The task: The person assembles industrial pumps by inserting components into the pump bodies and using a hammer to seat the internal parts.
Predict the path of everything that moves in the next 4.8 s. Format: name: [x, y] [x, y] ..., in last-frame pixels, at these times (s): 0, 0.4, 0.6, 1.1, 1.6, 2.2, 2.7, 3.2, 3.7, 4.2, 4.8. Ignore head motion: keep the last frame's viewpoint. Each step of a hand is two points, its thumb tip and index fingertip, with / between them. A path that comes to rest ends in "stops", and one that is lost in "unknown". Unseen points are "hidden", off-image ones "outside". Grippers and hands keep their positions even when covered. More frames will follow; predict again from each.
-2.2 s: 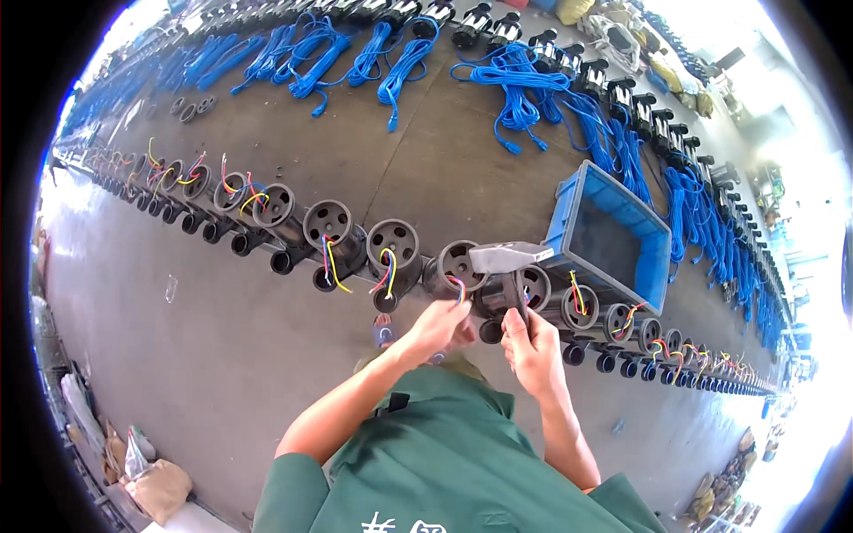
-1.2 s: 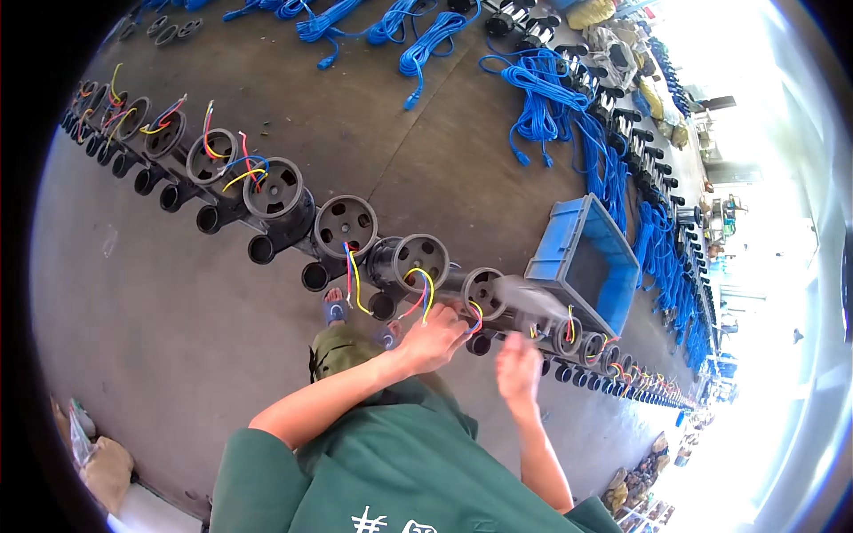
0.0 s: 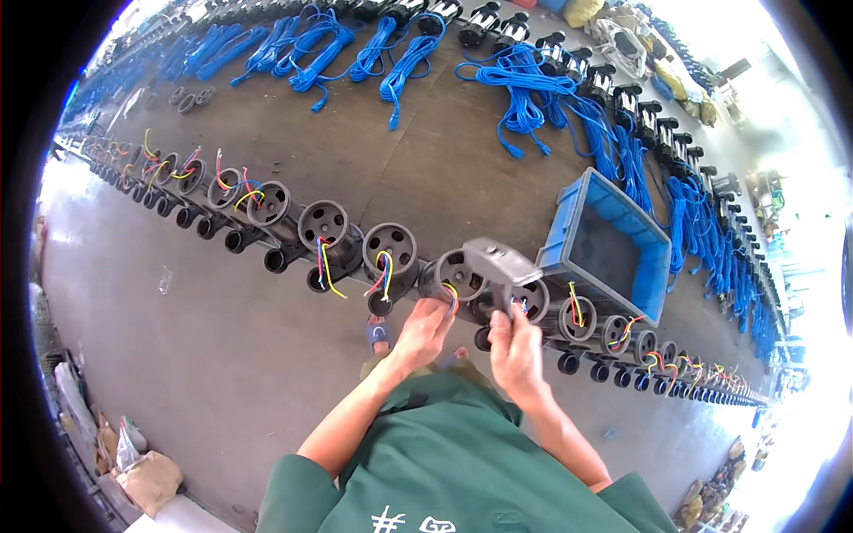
steel hammer with dark handle: [503, 273] [513, 268] [480, 281] [596, 302] [548, 300] [550, 303] [556, 300] [579, 295] [602, 305] [554, 318] [540, 300]
left hand: [450, 320]/[451, 309] [451, 325]/[453, 315] [450, 321]/[450, 312] [520, 329]/[511, 309] [506, 331]/[509, 336] [510, 333]/[514, 336] [512, 329]/[512, 339] [520, 336]/[523, 340] [520, 342]/[525, 336] [514, 342]/[523, 336] [506, 329]/[517, 325]
right hand: [489, 312]/[492, 322] [502, 310]/[500, 333] [479, 312]/[480, 333] [583, 338]/[570, 359] [550, 336]/[546, 355] [554, 335]/[548, 357] [561, 331]/[554, 356] [571, 331]/[562, 356] [579, 332]/[569, 356] [555, 347]/[552, 363] [547, 335]/[545, 356]

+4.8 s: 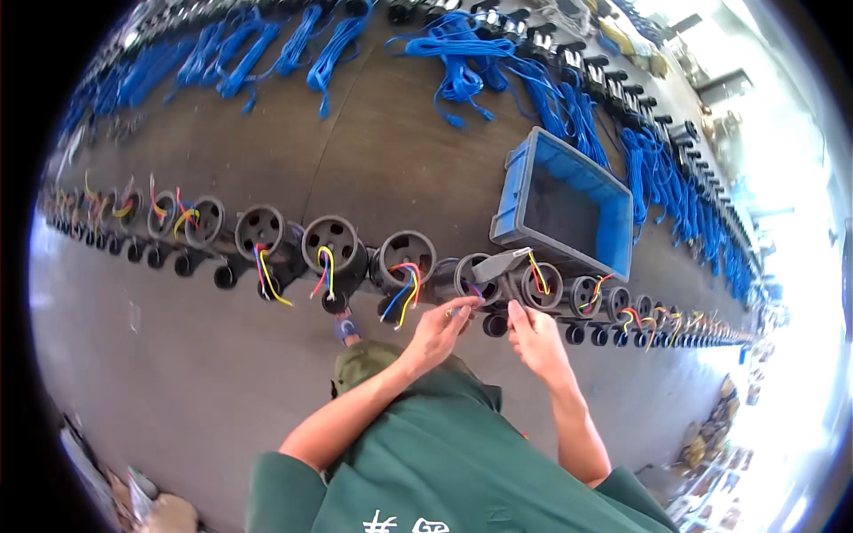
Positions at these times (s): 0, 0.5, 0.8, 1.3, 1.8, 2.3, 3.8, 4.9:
steel hammer with dark handle: [503, 273] [606, 298] [598, 306] [569, 293] [561, 284] [571, 287] [609, 293] [659, 303]
left hand: [470, 309]/[482, 303] [536, 315]/[545, 269] [533, 295]/[531, 280] [523, 312]/[514, 324] [531, 323]/[529, 319] [534, 326]/[530, 325] [535, 327]/[532, 327] [581, 342]/[580, 334]
right hand: [514, 309]/[516, 332] [595, 328]/[583, 348] [591, 337]/[579, 353] [570, 326]/[560, 342] [569, 314]/[564, 335] [581, 314]/[573, 338] [588, 318]/[576, 341] [647, 333]/[641, 343]

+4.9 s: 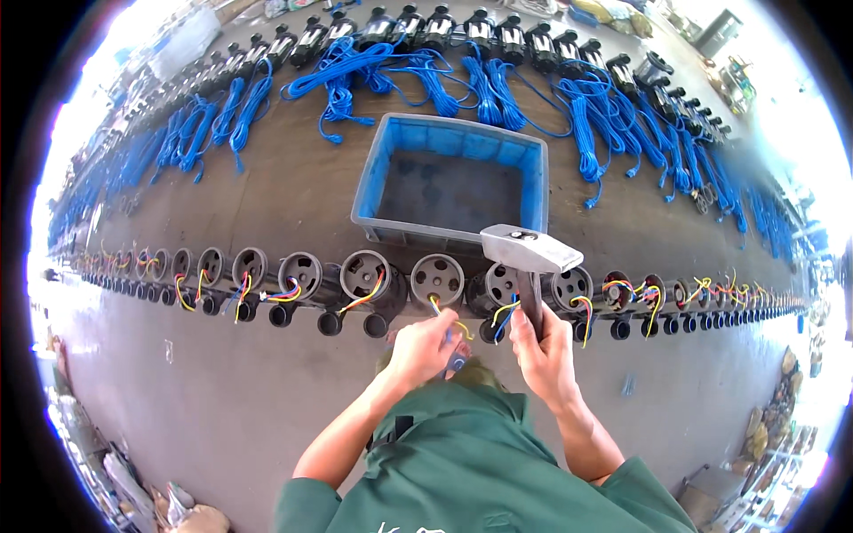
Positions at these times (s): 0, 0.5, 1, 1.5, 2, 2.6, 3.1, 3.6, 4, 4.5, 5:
steel hammer with dark handle: [530, 264] [457, 274] [486, 253] [517, 279] [466, 292] [591, 283] [536, 278] [529, 282] [539, 284] [533, 282] [592, 280]
left hand: [457, 336]/[453, 325] [450, 342]/[461, 322] [453, 341]/[466, 324] [453, 344]/[468, 329] [453, 344]/[468, 326] [522, 307]/[517, 324] [516, 328]/[512, 325] [522, 326]/[517, 325] [522, 330]/[516, 328] [515, 330]/[512, 323] [563, 337]/[536, 296]
right hand: [509, 314]/[512, 330] [472, 313]/[480, 328] [490, 293]/[498, 321] [495, 308]/[498, 336] [472, 317]/[478, 335] [590, 323]/[590, 342] [550, 313]/[554, 321] [540, 306]/[550, 325] [547, 305]/[556, 324] [545, 309]/[550, 332] [599, 308]/[597, 329]

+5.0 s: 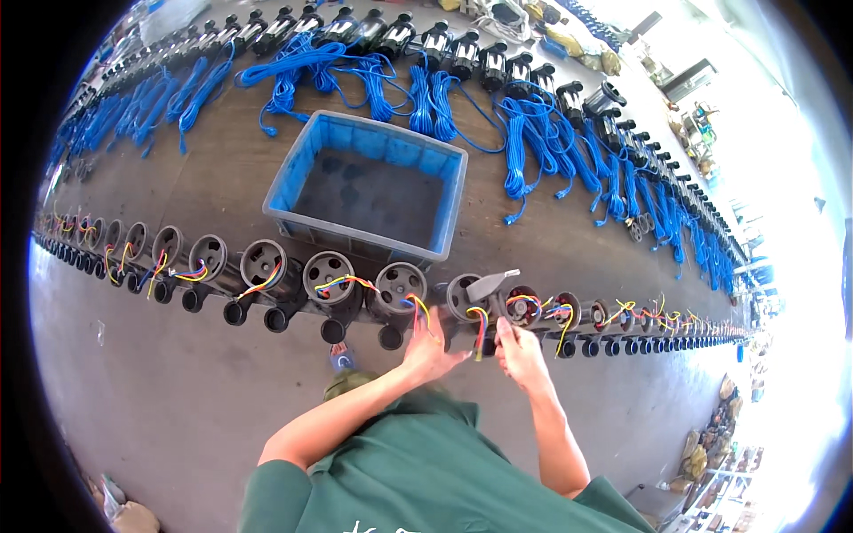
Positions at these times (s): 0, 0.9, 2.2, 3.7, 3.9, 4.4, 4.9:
steel hammer with dark handle: [496, 292] [495, 286] [465, 300] [465, 301] [485, 302] [494, 293] [508, 285]
blue plastic bin: [369, 187] [369, 187] [349, 179] [599, 238] stops
left hand: [464, 349]/[438, 305] [472, 324]/[448, 280] [277, 164]/[263, 152] [316, 286]/[315, 283] [280, 423]/[274, 421] [299, 459]/[296, 460] [278, 364]/[278, 363]
right hand: [501, 321]/[500, 343] [506, 316]/[505, 344] [462, 319]/[458, 339] [472, 326]/[470, 335] [482, 322]/[479, 322] [492, 316]/[490, 311] [498, 322]/[496, 306]

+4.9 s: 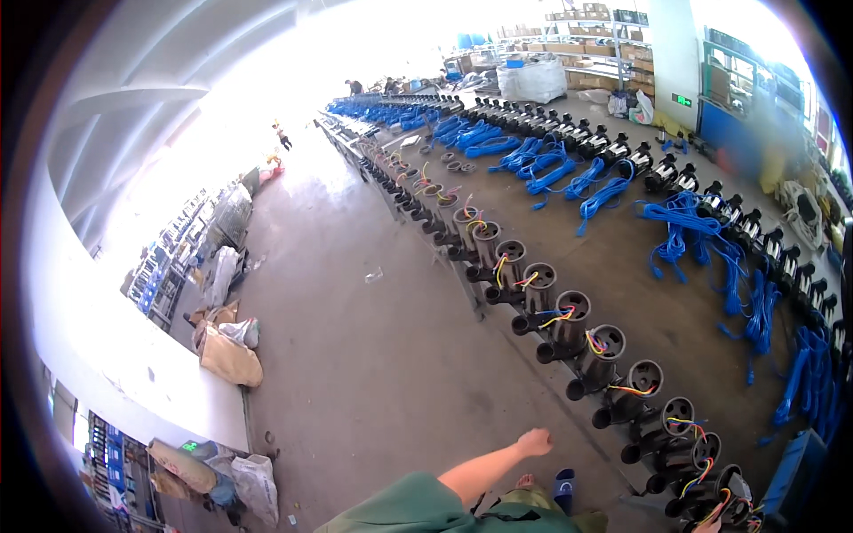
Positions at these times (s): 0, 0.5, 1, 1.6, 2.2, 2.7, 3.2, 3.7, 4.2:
steel hammer with dark handle: [731, 492] [738, 494] [736, 485] [738, 488] [723, 474] [712, 465] [704, 469] [746, 486] [779, 403]
left hand: [546, 442]/[543, 441] [475, 480]/[467, 480] [500, 457]/[498, 457] [477, 481]/[473, 483] [549, 494]/[543, 490] [487, 532]/[481, 530] [541, 500]/[536, 497] [623, 499]/[627, 490] [635, 489]/[645, 482]
right hand: [713, 515]/[717, 504] [722, 517]/[728, 502] [723, 505]/[727, 491] [719, 504]/[721, 503] [714, 497]/[712, 494] [712, 498]/[705, 503] [709, 499]/[699, 508] [747, 495]/[733, 509] [688, 517]/[694, 518]

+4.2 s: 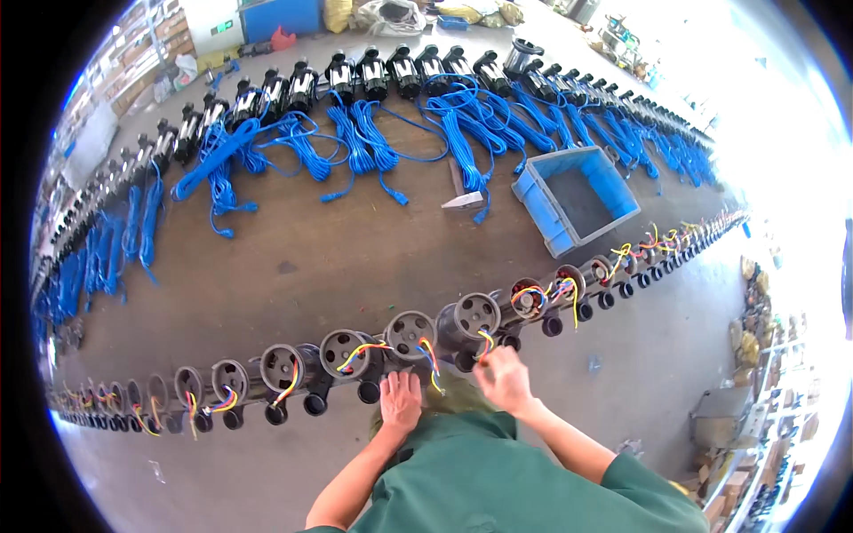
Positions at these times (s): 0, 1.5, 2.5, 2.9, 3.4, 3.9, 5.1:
pump body with coloured wires: [471, 321] [478, 307] [437, 279] [413, 240] [418, 235] [417, 245] [437, 233]
pump body with coloured wires: [411, 340] [411, 340] [391, 291] [362, 250] [361, 244] [357, 260] [386, 251]
pump body with coloured wires: [291, 370] [291, 370] [291, 370] [291, 370] [291, 370] [291, 370] [315, 370]
left hand: [415, 391]/[413, 380] [405, 431]/[398, 421] [403, 279]/[387, 288] [360, 198]/[349, 209] [360, 262]/[359, 253] [357, 278]/[349, 266] [333, 408]/[332, 402]
right hand: [483, 363]/[489, 357] [464, 368]/[469, 361] [428, 272]/[439, 276] [374, 192]/[392, 200] [421, 245]/[426, 253] [418, 258]/[413, 266] [384, 401]/[380, 393]

